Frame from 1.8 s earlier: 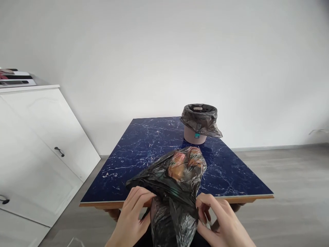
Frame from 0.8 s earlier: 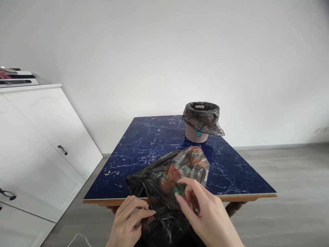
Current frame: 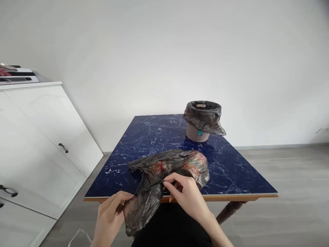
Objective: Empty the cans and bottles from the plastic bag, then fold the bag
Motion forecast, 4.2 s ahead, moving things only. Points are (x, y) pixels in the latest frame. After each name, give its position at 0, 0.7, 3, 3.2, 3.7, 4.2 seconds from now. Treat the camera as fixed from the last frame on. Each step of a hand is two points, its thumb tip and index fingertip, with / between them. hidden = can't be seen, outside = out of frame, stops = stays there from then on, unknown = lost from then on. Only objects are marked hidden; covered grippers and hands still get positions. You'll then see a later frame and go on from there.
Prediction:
black plastic bag: (164, 180) (163, 183) (158, 182) (159, 182) stops
orange soda can: hidden hidden (126, 171) (104, 163) (125, 140) (129, 136)
left hand: (130, 199)/(132, 202) (128, 215)/(136, 216) (130, 176)/(127, 164) (112, 166)/(102, 156) (133, 144)/(134, 139) (136, 143)/(140, 140)
right hand: (164, 183)/(163, 184) (157, 194)/(168, 206) (200, 169)/(205, 158) (200, 169)/(204, 159) stops

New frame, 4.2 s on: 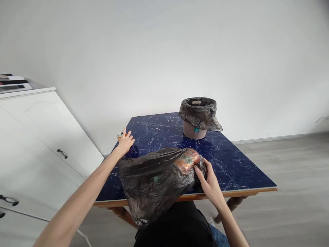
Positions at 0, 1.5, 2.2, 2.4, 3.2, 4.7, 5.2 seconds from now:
black plastic bag: (158, 182) (164, 181) (163, 185) (166, 180) (167, 179) (165, 181) (159, 190)
orange soda can: hidden hidden hidden (155, 170) (112, 154) (117, 151) (117, 151)
right hand: (197, 167)/(200, 158) (196, 169)/(198, 162) (200, 170)/(198, 171) (210, 165)/(208, 165) (208, 164)/(207, 169) (206, 165)/(205, 167) (205, 166)/(205, 168)

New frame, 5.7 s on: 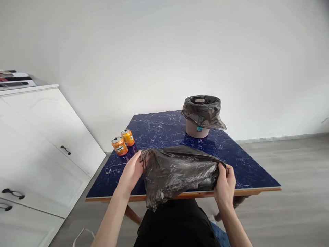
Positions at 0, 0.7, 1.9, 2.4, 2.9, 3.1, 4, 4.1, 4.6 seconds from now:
black plastic bag: (180, 173) (178, 169) (186, 173) (199, 170) (198, 170) (199, 170) (199, 170) (199, 170) (203, 171)
clear water bottle with teal cap: hidden hidden hidden (163, 148) (138, 135) (136, 135) (133, 132) stops
left hand: (144, 150)/(149, 150) (137, 147)/(144, 148) (170, 156)/(170, 152) (158, 151)/(156, 145) (136, 124)/(132, 124) (136, 122)/(133, 123) (138, 133)/(137, 131) (147, 144)/(147, 144) (175, 157)/(178, 145)
right hand: (221, 164)/(219, 168) (226, 165)/(223, 169) (231, 161)/(228, 165) (249, 159)/(247, 163) (248, 159)/(247, 163) (247, 159)/(246, 164) (246, 159)/(244, 163) stops

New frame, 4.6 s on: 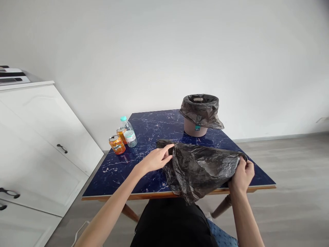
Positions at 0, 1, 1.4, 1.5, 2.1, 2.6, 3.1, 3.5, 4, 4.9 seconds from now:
black plastic bag: (200, 169) (196, 172) (196, 175) (196, 175) (198, 175) (195, 176) (195, 178) (195, 177) (198, 178) (183, 170)
clear water bottle with teal cap: hidden hidden hidden hidden (178, 174) (128, 146) (126, 141) stops
left hand: (172, 156)/(175, 144) (179, 170)/(181, 165) (189, 181)/(186, 174) (190, 184)/(187, 179) (173, 170)/(169, 170) (115, 132)/(105, 145) (125, 126)/(116, 133) (123, 126)/(112, 129) (164, 170)/(166, 161) (163, 152)/(162, 142)
right hand: (241, 157)/(239, 161) (240, 157)/(238, 160) (239, 157)/(238, 161) (240, 157)/(238, 161) (242, 158)/(241, 162) (242, 158)/(241, 163) (242, 158)/(241, 162) (240, 157)/(239, 160) (243, 163)/(244, 159) (223, 164)/(226, 157)

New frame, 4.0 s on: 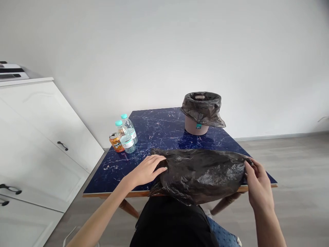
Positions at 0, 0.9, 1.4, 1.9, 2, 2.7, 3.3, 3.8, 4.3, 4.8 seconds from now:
black plastic bag: (199, 176) (184, 168) (175, 164) (173, 162) (173, 163) (173, 167) (170, 168) (171, 168) (174, 165) (174, 167)
left hand: (165, 167)/(167, 159) (164, 150)/(163, 140) (161, 167)/(162, 149) (166, 167)/(163, 151) (164, 166)/(161, 150) (168, 165)/(169, 149) (182, 157)/(181, 147) (167, 145)/(165, 139) (173, 172)/(171, 156) (141, 197)/(147, 182)
right hand: (245, 161)/(245, 158) (225, 162)/(227, 155) (201, 179)/(201, 168) (201, 179)/(207, 170) (202, 178)/(210, 172) (209, 162)/(207, 151) (188, 166)/(192, 154) (184, 167)/(188, 153) (191, 166)/(192, 153) (200, 190)/(197, 167)

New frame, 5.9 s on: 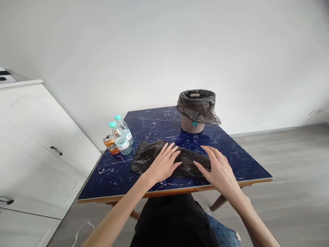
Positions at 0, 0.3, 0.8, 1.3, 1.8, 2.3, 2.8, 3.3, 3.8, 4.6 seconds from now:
black plastic bag: (176, 162) (175, 162) (174, 163) (176, 163) (173, 172) (199, 157) (200, 157) (203, 158) (222, 150) (221, 149)
left hand: (182, 164)/(182, 152) (173, 160)/(173, 149) (150, 158)/(149, 150) (146, 172)/(144, 158) (128, 159)/(129, 154) (181, 177)/(186, 162) (193, 167)/(198, 156) (171, 154)/(174, 152) (168, 153)/(170, 151) (157, 168)/(157, 155)
right hand: (197, 161)/(199, 148) (183, 165)/(183, 153) (187, 165)/(183, 155) (153, 196)/(152, 170) (155, 196)/(150, 194) (211, 148)/(206, 146) (201, 150)/(207, 136) (188, 158)/(193, 147) (204, 144)/(213, 140) (180, 165)/(179, 154)

